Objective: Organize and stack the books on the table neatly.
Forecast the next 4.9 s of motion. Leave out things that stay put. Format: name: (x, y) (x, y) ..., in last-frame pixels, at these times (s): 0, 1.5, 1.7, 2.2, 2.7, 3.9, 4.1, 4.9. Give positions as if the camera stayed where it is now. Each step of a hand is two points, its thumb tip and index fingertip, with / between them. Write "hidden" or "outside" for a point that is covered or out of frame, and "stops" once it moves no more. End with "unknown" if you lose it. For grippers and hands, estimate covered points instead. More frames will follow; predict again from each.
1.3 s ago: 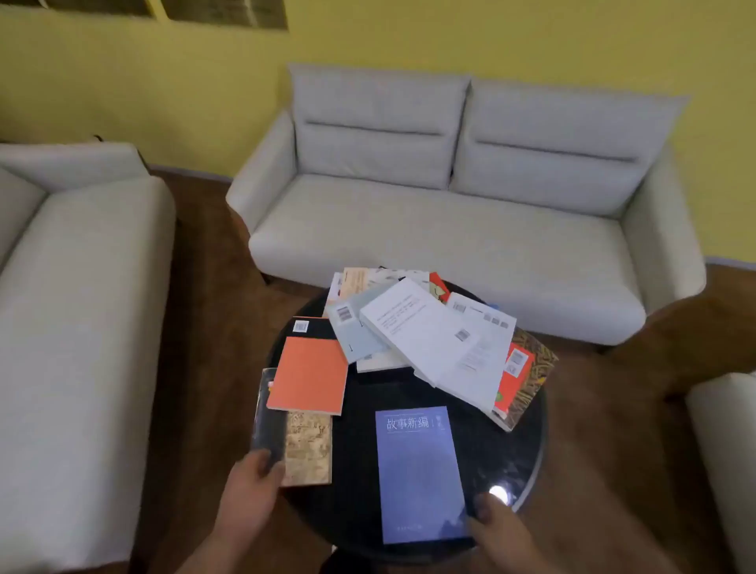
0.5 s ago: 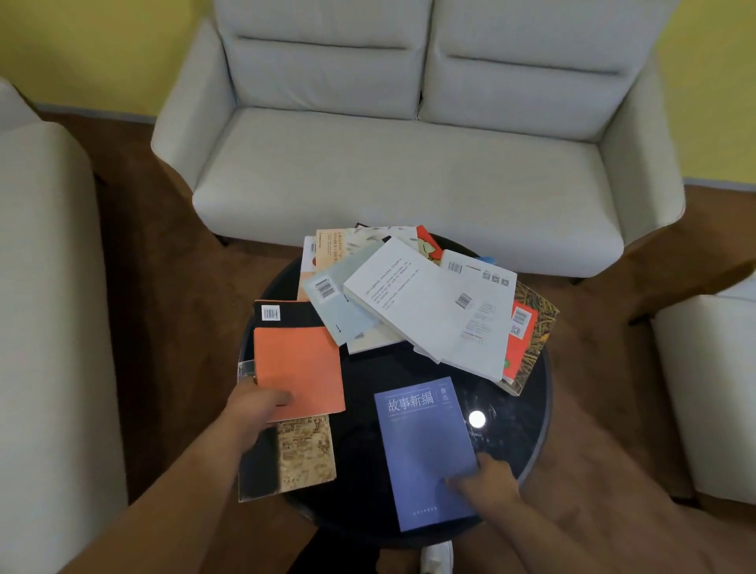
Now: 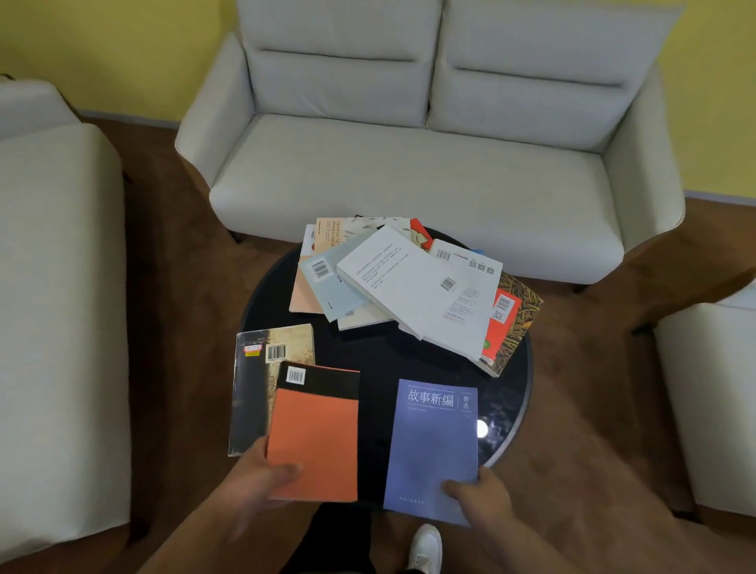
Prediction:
orange book with black band: (314, 432) (373, 369) (373, 367) hidden hidden hidden hidden hidden
purple-blue book: (433, 450) (382, 435) (381, 432) (391, 421) (406, 425) (406, 425) (406, 425) hidden
black and tan book: (266, 385) (266, 385) (266, 385) (266, 385) (273, 389) (367, 430) (371, 429) (364, 438)
white book with scales drawing: (396, 281) (396, 281) (396, 281) (396, 281) (396, 276) (464, 331) (453, 391) (437, 438)
left hand: (300, 467)/(293, 444) (359, 441)/(346, 438) (359, 431)/(345, 421) (357, 421)/(362, 413) (247, 412)/(234, 416) (341, 449)/(339, 437) (354, 455)/(341, 440) (355, 385)/(340, 371)
right hand: (441, 489)/(456, 481) (417, 429)/(419, 423) (406, 424)/(409, 394) (418, 404)/(421, 393) (409, 322)/(418, 301) (499, 360)/(493, 335) (495, 441)/(484, 415) (451, 418)/(442, 398)

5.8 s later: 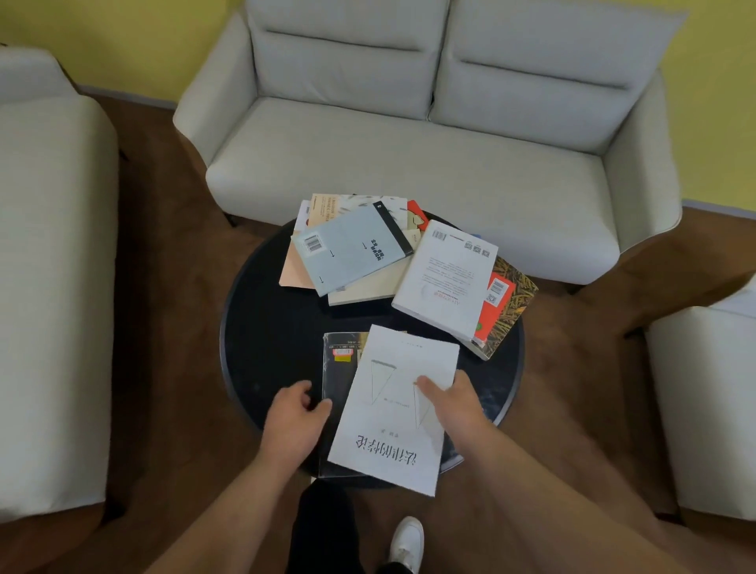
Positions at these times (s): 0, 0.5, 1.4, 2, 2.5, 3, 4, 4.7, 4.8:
white book with scales drawing: (396, 408) (395, 397) (374, 405) (368, 402) (372, 430) (372, 430) (372, 430) hidden hidden
light blue book with black strip: (352, 247) (352, 247) (352, 247) (352, 247) (357, 248) (355, 237) (371, 396) hidden hidden
white book with sketched head: (446, 279) (446, 279) (446, 279) (446, 279) (444, 257) (452, 254) (489, 396) (411, 410) (403, 411)
left hand: (327, 400)/(322, 388) (342, 380)/(363, 385) (356, 387)/(362, 349) (352, 349)/(340, 330) (328, 251)/(317, 242) (318, 224)/(333, 214) (349, 415)/(328, 387) (368, 384)/(357, 342) (367, 385)/(357, 349)
right hand: (419, 376)/(432, 376) (410, 376)/(414, 368) (400, 380)/(404, 352) (411, 367)/(414, 355) (451, 300)/(476, 307) (473, 288)/(473, 286) (500, 392)/(501, 358) (464, 365)/(456, 330) (448, 371)/(434, 362)

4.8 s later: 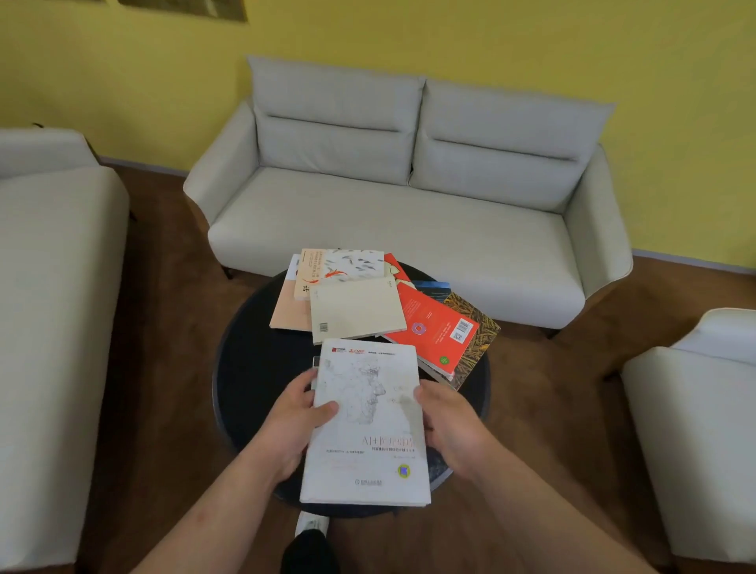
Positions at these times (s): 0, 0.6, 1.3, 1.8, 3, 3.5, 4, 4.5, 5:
plain cream book: (357, 309) (357, 309) (357, 309) (359, 307) (336, 301) (349, 410) (352, 398) (352, 398) (322, 352)
red book with cartoon girl: (433, 329) (433, 329) (433, 329) (423, 317) (457, 350) (464, 398) (419, 394) (366, 408) (357, 420)
left hand: (341, 407)/(333, 375) (326, 399)/(334, 376) (340, 397)/(337, 375) (338, 300)/(333, 287) (304, 315)/(306, 305) (321, 421)/(314, 397) (393, 371)/(412, 376) (354, 384)/(357, 386) (332, 385)/(337, 375)
right hand: (412, 394)/(400, 387) (388, 405)/(385, 388) (385, 406)/(388, 393) (434, 316)/(437, 312) (463, 347)/(474, 337) (477, 389)/(477, 385) (418, 396)/(423, 373) (397, 392)/(396, 400) (387, 397)/(385, 383)

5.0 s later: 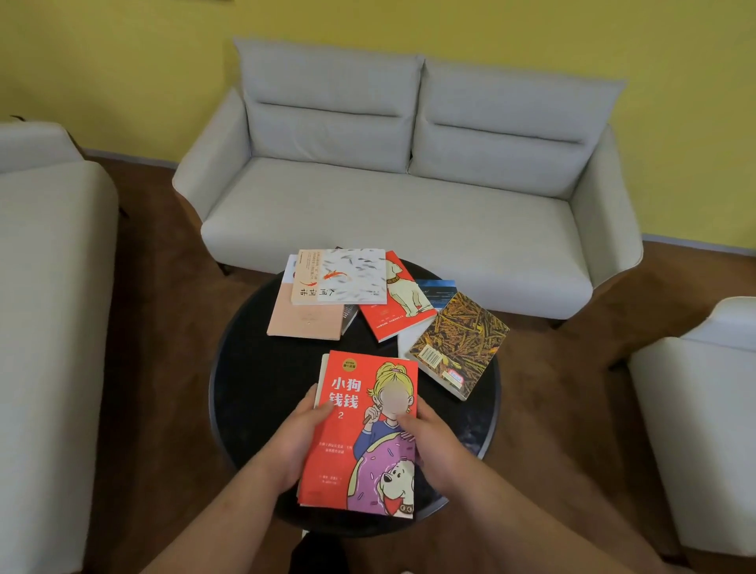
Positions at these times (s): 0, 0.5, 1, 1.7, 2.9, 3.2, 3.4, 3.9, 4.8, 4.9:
white book with fish illustration: (339, 277) (339, 277) (339, 277) (342, 273) (322, 333) (343, 407) (337, 421) (370, 449) outside outside
dark book with golden twig pattern: (458, 343) (458, 343) (458, 343) (459, 348) (474, 339) (472, 358) (472, 371) (465, 389) (394, 412) (402, 419)
left hand: (334, 403)/(339, 391) (332, 397)/(329, 382) (311, 348)/(302, 336) (320, 284)/(300, 289) (278, 342)/(280, 330) (294, 416)/(291, 391) (308, 440)/(302, 430) (347, 450)/(330, 405) (360, 391)/(390, 382) (350, 398)/(389, 397)
right hand: (393, 413)/(391, 398) (388, 403)/(398, 391) (420, 384)/(416, 380) (445, 364)/(473, 383) (487, 356)/(492, 350) (492, 378)/(494, 371) (494, 394)/(496, 387) (489, 418)/(487, 398) (438, 426)/(428, 408) (442, 409)/(440, 398)

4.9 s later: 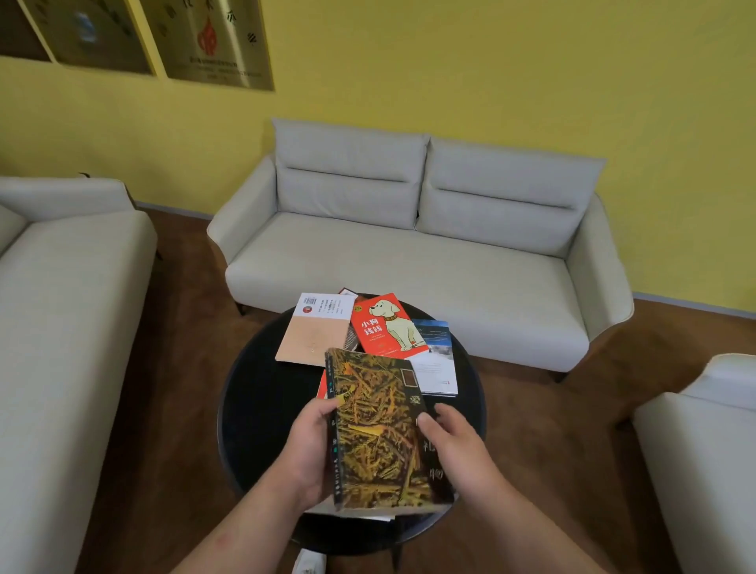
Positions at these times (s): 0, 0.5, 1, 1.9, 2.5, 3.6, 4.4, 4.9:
white book with fish illustration: (328, 505) (328, 427) (320, 381) (350, 369) hidden hidden hidden hidden
dark book with golden twig pattern: (386, 431) (387, 445) (355, 444) (363, 460) stops
peach book with white band: (315, 328) (315, 328) (315, 328) (315, 328) (317, 323) (312, 305) (347, 429) (357, 435)
red book with white dog: (387, 327) (387, 327) (387, 327) (387, 327) (385, 329) (421, 322) (481, 379) (475, 392)
left hand: (340, 396)/(373, 403) (321, 429)/(330, 417) (323, 400)/(320, 390) (309, 397)/(318, 385) (295, 350)/(282, 343) (289, 330)/(289, 319) (316, 461)/(311, 450) (326, 462)/(318, 451)
right hand: (418, 415)/(419, 410) (417, 419)/(410, 420) (385, 415)/(387, 400) (410, 386)/(403, 391) (397, 341)/(410, 340) (441, 330)/(443, 332) (518, 392)/(513, 390) (515, 401)/(510, 401)

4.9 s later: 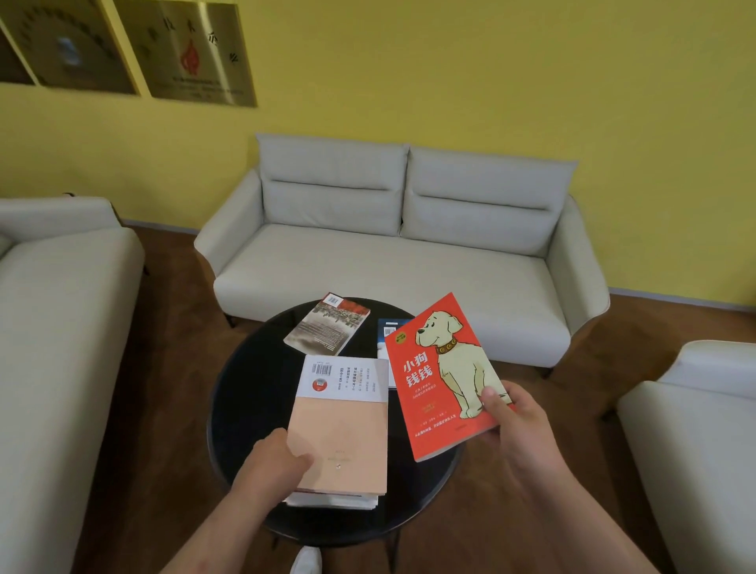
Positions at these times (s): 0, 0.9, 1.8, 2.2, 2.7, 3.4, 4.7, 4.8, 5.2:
peach book with white band: (339, 424) (335, 441) (304, 367) (310, 370) hidden hidden hidden hidden hidden
red book with white dog: (446, 376) (420, 393) (350, 429) (349, 430) (339, 429) (343, 439) stops
gray photo book with red top: (327, 325) (327, 325) (327, 325) (327, 325) (327, 325) (327, 325) (333, 318) (335, 307) (317, 274)
blue and white book: (389, 343) (389, 343) (389, 343) (389, 343) (389, 343) (389, 343) (398, 336) (402, 330) (436, 304)
left hand: (311, 451)/(303, 442) (318, 408)/(308, 361) (328, 398)/(324, 375) (314, 391)/(300, 380) (310, 399)/(304, 383) (311, 385)/(304, 362) (318, 329)/(318, 323) (319, 319)/(320, 312) (301, 302)/(297, 285)
right hand: (483, 382)/(480, 383) (461, 395)/(451, 397) (368, 452)/(383, 431) (373, 412)/(380, 393) (359, 407)/(372, 384) (379, 390)/(382, 385) (407, 358)/(413, 359) (411, 348)/(418, 349) (447, 329)/(458, 325)

